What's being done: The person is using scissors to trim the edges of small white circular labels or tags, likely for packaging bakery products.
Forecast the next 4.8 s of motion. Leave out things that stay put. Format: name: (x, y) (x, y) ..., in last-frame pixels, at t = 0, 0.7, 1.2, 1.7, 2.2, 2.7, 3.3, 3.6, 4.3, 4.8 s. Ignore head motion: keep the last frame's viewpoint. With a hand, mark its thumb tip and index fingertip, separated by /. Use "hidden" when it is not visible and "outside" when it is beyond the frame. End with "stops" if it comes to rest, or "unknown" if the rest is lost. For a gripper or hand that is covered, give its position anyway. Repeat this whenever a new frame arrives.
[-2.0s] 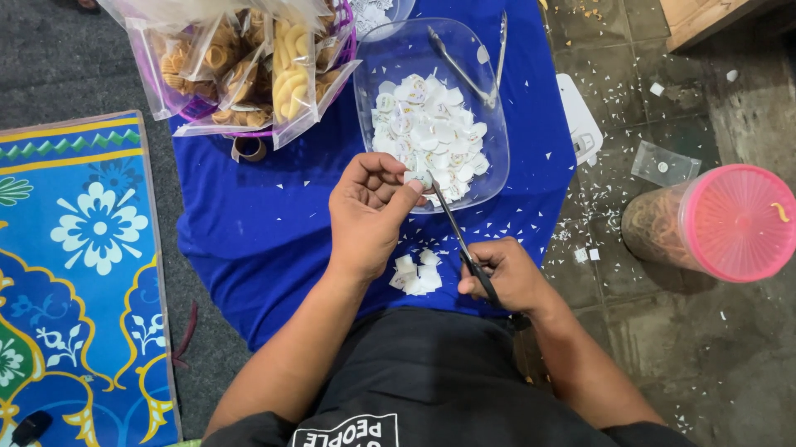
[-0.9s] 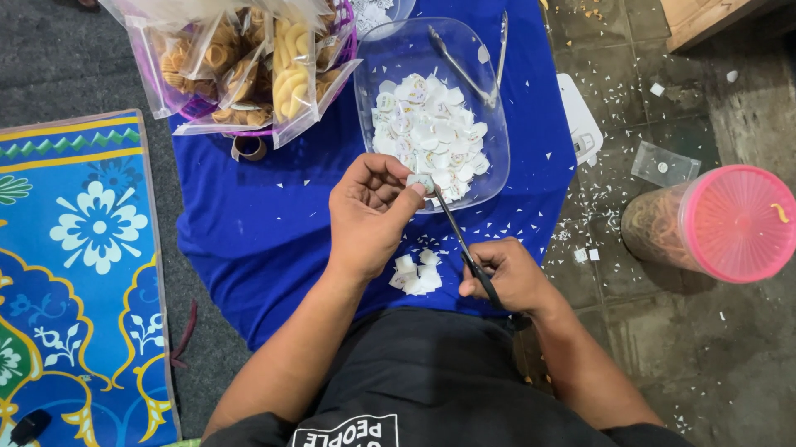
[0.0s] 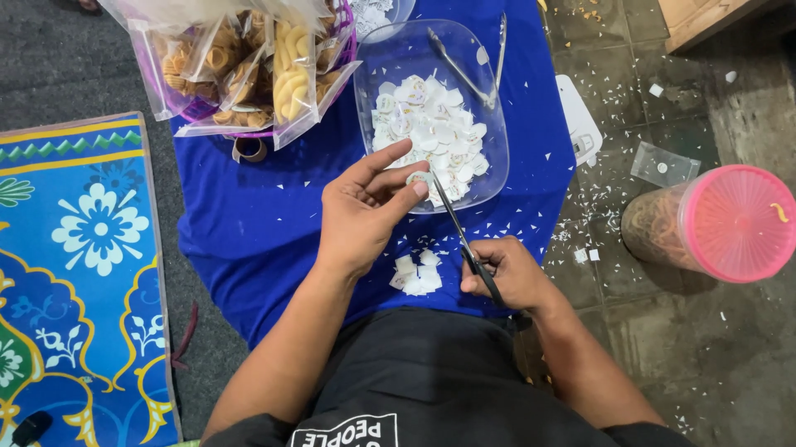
black-handled scissors: (464, 240) (465, 242) (490, 223) (489, 257) (489, 253) (490, 253) (468, 247) stops
small white paper label: hidden hidden hidden hidden hidden (400, 283) (433, 190) (432, 183) (430, 182) (431, 191)
left hand: (427, 187)/(409, 141) (431, 186)/(412, 144) (423, 176)/(418, 158) (400, 273)/(403, 266) (393, 267)/(398, 262) (411, 281)/(418, 275) (429, 198)/(418, 172) (432, 197)/(419, 170) (435, 197)/(419, 172) (438, 195)/(424, 185)
right hand: (453, 287)/(473, 283) (453, 285)/(470, 284) (465, 260)/(476, 265) (465, 258)/(481, 265) (467, 256)/(483, 264) (468, 257)/(482, 266) (448, 292)/(462, 279) (451, 298)/(456, 286) (457, 298)/(470, 288) (454, 289)/(468, 284)

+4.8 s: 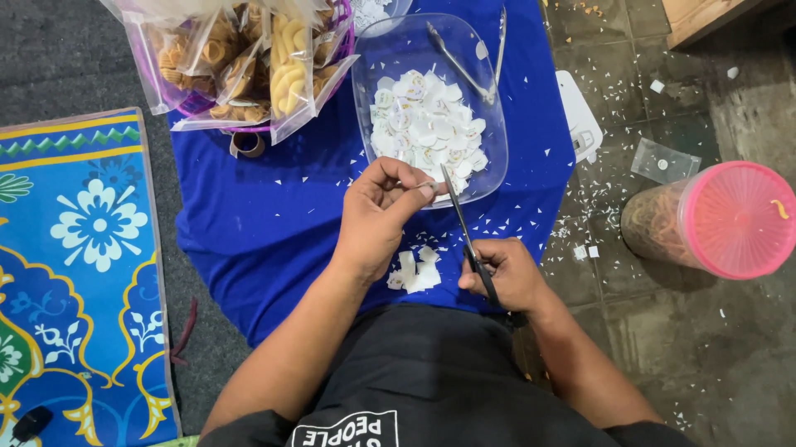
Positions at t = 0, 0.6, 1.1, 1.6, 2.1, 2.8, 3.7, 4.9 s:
black-handled scissors: (468, 241) (465, 247) (464, 245) (463, 240) (454, 237) (447, 232) (459, 226) (461, 234)
small white paper label: (428, 185) (425, 181) (424, 180) (420, 175) (419, 168) (422, 172) stops
left hand: (435, 189)/(421, 180) (422, 180)/(406, 172) (424, 184)/(397, 170) (423, 181)/(410, 162) (417, 169)/(411, 156) (432, 178)/(419, 170) stops
right hand: (452, 284)/(466, 279) (452, 294)/(461, 282) (449, 293)/(466, 285) (452, 288)/(467, 283) (437, 280)/(445, 278) (431, 275)/(441, 272) (441, 269)/(450, 267) (448, 281)/(464, 280)

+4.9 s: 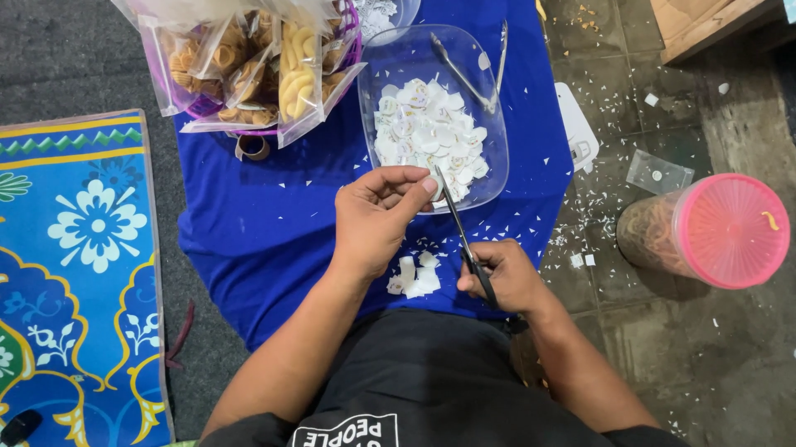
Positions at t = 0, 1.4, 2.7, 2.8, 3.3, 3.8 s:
black-handled scissors: (464, 240) (454, 237) (523, 228) (518, 238) (495, 250) (492, 251)
small white paper label: (432, 183) (417, 168) hidden hidden hidden hidden
left hand: (433, 183)/(425, 171) (411, 169)/(409, 164) (435, 212)/(432, 204) (425, 261)/(429, 253) (399, 293)/(401, 284) (400, 294)/(404, 286)
right hand: (451, 285)/(465, 285) (438, 283)/(448, 282) (481, 249)/(485, 255) (479, 250)/(487, 258) (465, 254)/(478, 261) (464, 254)/(478, 261)

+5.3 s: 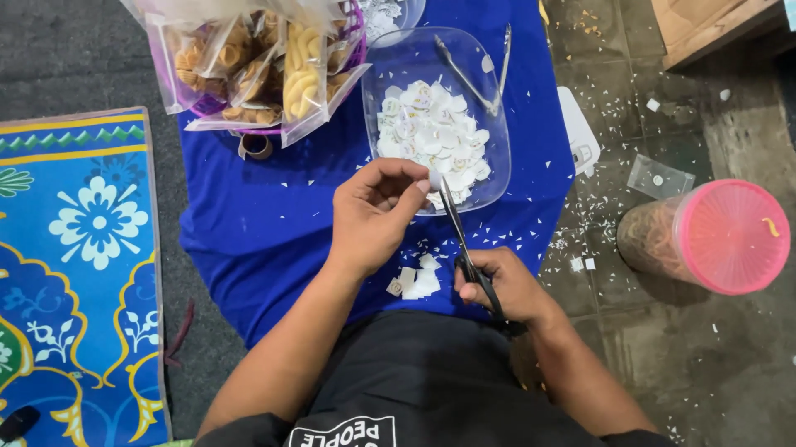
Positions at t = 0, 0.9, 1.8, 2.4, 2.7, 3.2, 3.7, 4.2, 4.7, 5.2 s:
black-handled scissors: (464, 248) (466, 242) (456, 240) (459, 234) (451, 237) (451, 235) (451, 237) (452, 235) (457, 234) (459, 231)
small white label with yellow and purple print: (430, 181) (434, 181) (423, 184) (417, 167) (419, 172) (416, 169) (415, 168) (415, 177) (417, 168) (414, 155)
left hand: (428, 183)/(425, 169) (430, 181)/(424, 150) (419, 188)/(426, 173) (419, 170)/(415, 161) (426, 173)/(419, 167) (421, 172)/(414, 168) (419, 171)/(413, 167) (417, 180)/(418, 166) (422, 171)/(418, 160) (412, 153)/(417, 139)
right hand: (451, 295)/(456, 292) (452, 288)/(465, 287) (443, 278)/(459, 281) (441, 276)/(455, 277) (433, 281)/(446, 279) (434, 276)/(450, 281) (434, 276)/(450, 283) (437, 275)/(453, 282) (439, 270)/(455, 279) (441, 266)/(456, 278)

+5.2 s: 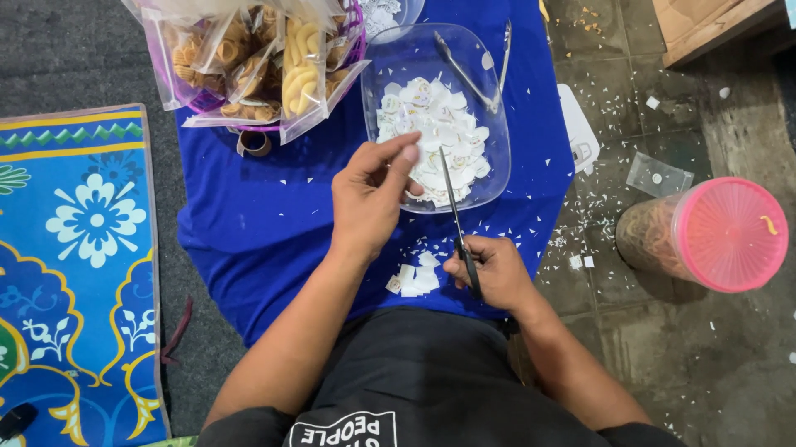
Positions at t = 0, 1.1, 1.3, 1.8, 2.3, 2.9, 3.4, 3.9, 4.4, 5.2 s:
black-handled scissors: (459, 228) (450, 232) (451, 235) (448, 233) (448, 231) (452, 233) (456, 227) (457, 228) (453, 231) (516, 224)
small white label with yellow and purple print: (414, 151) (420, 163) (416, 165) (416, 164) (417, 162) (429, 172) (420, 171) (427, 182) (426, 178) hidden
left hand: (412, 149)/(417, 135) (404, 171)/(405, 155) (396, 171)/(397, 155) (399, 172)/(396, 157) (400, 171)/(398, 158) (420, 177)/(416, 138) (420, 173)/(421, 171) (422, 183)/(415, 177) (423, 173)/(414, 170) (417, 150)/(429, 135)
right hand: (440, 263)/(455, 275) (435, 281)/(443, 281) (437, 285)/(444, 283) (433, 281)/(442, 282) (432, 276)/(446, 279) (433, 271)/(451, 277) (435, 263)/(451, 272) (435, 264)/(451, 272) (434, 277)/(443, 276) (479, 238)/(486, 252)

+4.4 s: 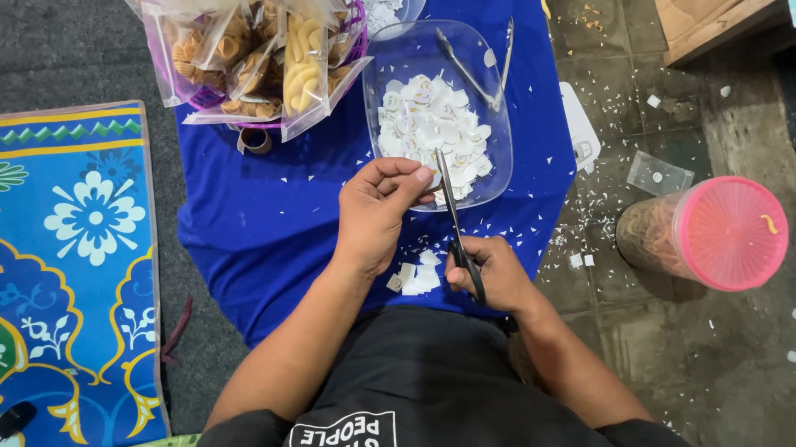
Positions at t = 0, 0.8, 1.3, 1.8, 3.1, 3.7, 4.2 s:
black-handled scissors: (455, 230) (518, 222) (510, 242) (507, 246) (491, 240) (487, 245) (492, 251)
left hand: (426, 171)/(417, 168) (420, 148)/(433, 132) (399, 175)/(408, 170) (386, 149)/(392, 149) (411, 145)/(420, 130) (434, 145)/(440, 124) (413, 287)/(423, 269)
right hand: (437, 276)/(445, 275) (481, 237)/(488, 250) (477, 247)/(486, 252) (476, 248)/(487, 255) (466, 242)/(481, 251) (465, 237)/(483, 251) (467, 245)/(483, 255)

